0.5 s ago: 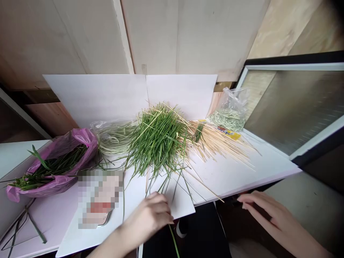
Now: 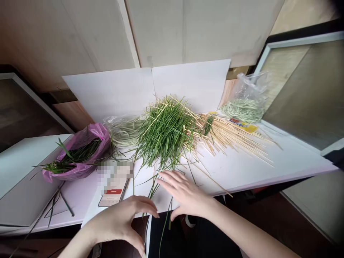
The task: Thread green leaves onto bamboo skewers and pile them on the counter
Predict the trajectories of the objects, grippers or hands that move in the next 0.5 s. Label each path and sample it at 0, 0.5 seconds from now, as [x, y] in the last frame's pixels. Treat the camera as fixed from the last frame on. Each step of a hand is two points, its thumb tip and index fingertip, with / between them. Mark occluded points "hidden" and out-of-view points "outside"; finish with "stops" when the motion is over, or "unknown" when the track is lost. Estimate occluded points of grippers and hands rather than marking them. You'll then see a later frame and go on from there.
loose long green leaves: [168, 204] [167, 214]
left hand: [146, 254]/[160, 217] [138, 189]/[142, 195]
right hand: [170, 219]/[158, 180] [157, 211]/[161, 204]

